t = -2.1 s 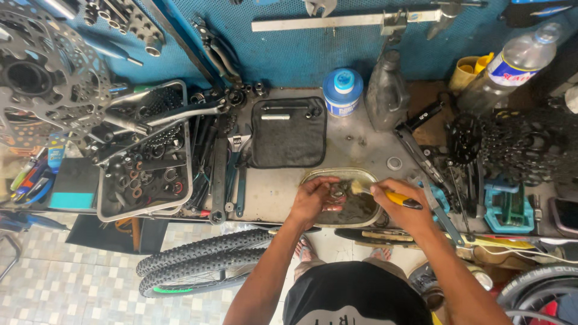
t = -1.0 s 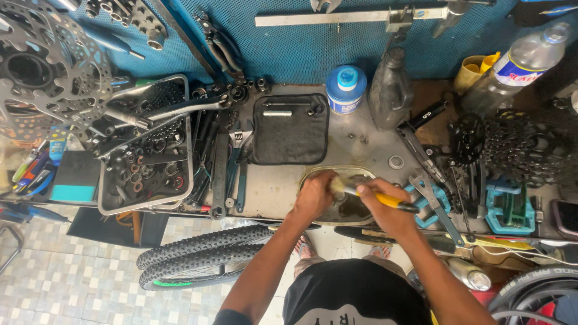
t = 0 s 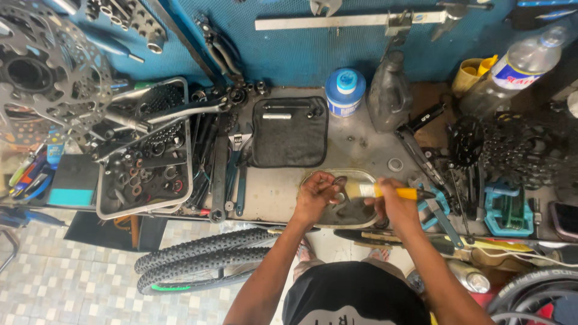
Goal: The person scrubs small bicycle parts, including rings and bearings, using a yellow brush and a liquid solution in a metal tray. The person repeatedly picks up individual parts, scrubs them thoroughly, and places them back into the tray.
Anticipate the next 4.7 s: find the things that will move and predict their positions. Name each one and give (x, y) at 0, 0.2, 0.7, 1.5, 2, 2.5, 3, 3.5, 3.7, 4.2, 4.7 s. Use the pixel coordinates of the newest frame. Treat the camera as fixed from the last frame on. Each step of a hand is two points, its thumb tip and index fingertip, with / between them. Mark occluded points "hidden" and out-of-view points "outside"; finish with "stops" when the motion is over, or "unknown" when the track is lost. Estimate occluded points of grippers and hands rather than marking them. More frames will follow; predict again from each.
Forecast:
yellow-handled brush: (390, 191) (386, 200) (379, 201) (387, 200) (385, 197) (385, 197) (384, 191) (386, 198) (397, 200) (410, 213) (409, 210)
small dark metal ring: (340, 181) (336, 180) (323, 186) (333, 184) (335, 188) (340, 188) (342, 187) (344, 184) (339, 185) (330, 142) (319, 125)
left hand: (337, 189)/(335, 183) (332, 186)/(330, 182) (331, 187)/(333, 188) (333, 186)/(339, 180) (333, 189)/(339, 185) (334, 191)/(341, 182) (339, 192)/(337, 184) (343, 190)/(341, 184) (354, 189)/(349, 182) (327, 149)/(327, 147) (319, 123)/(314, 118)
right hand: (383, 182)/(375, 184) (375, 195)/(381, 196) (366, 196)/(367, 199) (375, 198)/(380, 193) (373, 192)/(374, 196) (374, 194)/(378, 191) (372, 184)/(373, 185) (376, 186)/(372, 195) (386, 190)/(382, 197) (398, 201)/(397, 206) (397, 200)/(397, 203)

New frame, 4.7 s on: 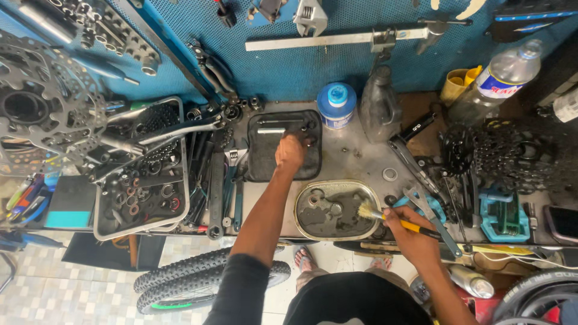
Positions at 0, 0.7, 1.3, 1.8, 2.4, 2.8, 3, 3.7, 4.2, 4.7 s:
yellow-handled brush: (399, 222) (375, 223) (374, 208) (384, 207) (372, 215) (375, 215) (373, 213) (371, 211) (377, 211) (373, 217)
small dark metal ring: hidden (325, 207) (329, 202) (329, 196) (327, 203) (326, 207) (328, 207) (326, 202) (327, 201) (325, 206)
left hand: (308, 140)/(303, 134) (332, 211)/(335, 195) (329, 206)/(327, 194) (330, 202)/(329, 191) (324, 202)/(331, 198) (323, 201)/(331, 201) (325, 202)/(334, 200) (327, 205)/(328, 198) (328, 204)/(327, 199) (329, 210)/(331, 199)
right hand: (387, 213)/(387, 216) (364, 226)/(367, 216) (359, 201)/(357, 203) (372, 197)/(367, 200) (357, 216)/(355, 207) (359, 211)/(355, 205) (361, 211)/(361, 203) (356, 209)/(354, 203) (363, 203)/(361, 200) (356, 214)/(355, 210)

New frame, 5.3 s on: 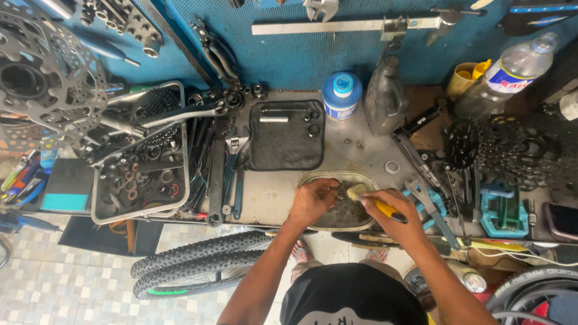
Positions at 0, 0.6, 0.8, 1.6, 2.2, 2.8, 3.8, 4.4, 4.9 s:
yellow-handled brush: (377, 205) (375, 196) (370, 199) (356, 206) (374, 207) (372, 200) (379, 194) (394, 212) (392, 214)
small dark metal ring: (333, 188) (331, 187) (329, 188) (331, 190) (332, 187) (329, 187) (330, 177) (335, 170) (315, 139)
left hand: (332, 194)/(336, 186) (333, 190)/(334, 180) (332, 189)/(332, 178) (329, 191)/(331, 183) (328, 194)/(333, 176) (330, 189)/(328, 179) (328, 185)/(327, 173) (336, 180)/(334, 171) (309, 145)/(310, 131)
right hand: (365, 204)/(366, 195) (369, 189)/(364, 192) (362, 193)/(358, 190) (363, 216)/(347, 200) (367, 211)/(365, 198) (361, 194)/(358, 187) (375, 186)/(369, 191) (387, 208)/(384, 204) (384, 210)/(384, 205)

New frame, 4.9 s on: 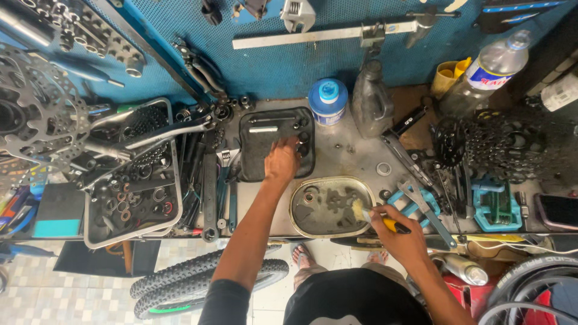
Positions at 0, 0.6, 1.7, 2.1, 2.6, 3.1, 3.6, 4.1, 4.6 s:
yellow-handled brush: (381, 219) (368, 213) (370, 203) (363, 201) (362, 211) (359, 210) (359, 213) (371, 205) (352, 205)
left hand: (296, 155)/(296, 141) (333, 222)/(336, 205) (322, 197)/(325, 192) (320, 194)/(322, 188) (318, 190)/(321, 183) (315, 191)/(318, 186) (317, 194)/(323, 195) (320, 202)/(324, 185) (323, 198)/(323, 189)
right hand: (373, 216)/(373, 211) (361, 214)/(366, 204) (361, 200)/(360, 195) (355, 194)/(350, 195) (352, 210)/(352, 204) (349, 212)/(345, 201) (350, 216)/(344, 204) (362, 203)/(361, 198) (342, 204)/(341, 197)

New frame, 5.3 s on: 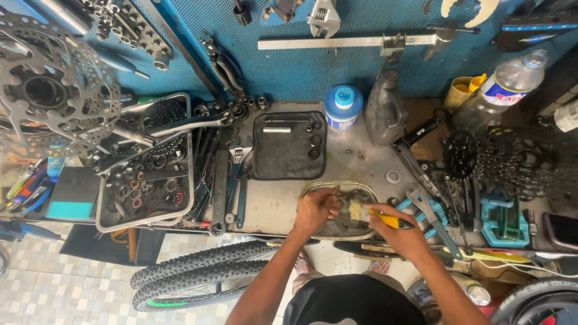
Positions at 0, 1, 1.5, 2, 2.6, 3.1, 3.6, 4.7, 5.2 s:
right hand: (368, 218)/(367, 207) (366, 218)/(362, 209) (375, 213)/(370, 204) (373, 219)/(369, 204) (374, 206)/(372, 205) (373, 209)/(372, 204) (366, 212)/(366, 208) (370, 210)/(367, 207) (372, 217)/(374, 213)

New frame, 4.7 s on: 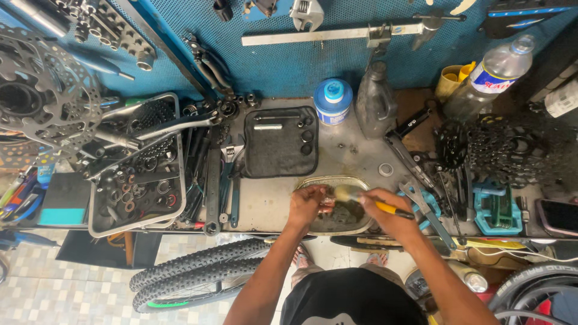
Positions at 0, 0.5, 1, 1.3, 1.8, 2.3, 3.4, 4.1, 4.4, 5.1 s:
left hand: (323, 189)/(329, 189) (320, 188)/(328, 187) (323, 190)/(325, 187) (322, 186)/(326, 187) (323, 187)/(328, 188) (322, 188)/(329, 187) (330, 191)/(332, 186) (324, 188)/(327, 180) (323, 192)/(325, 178) (322, 187)/(327, 182)

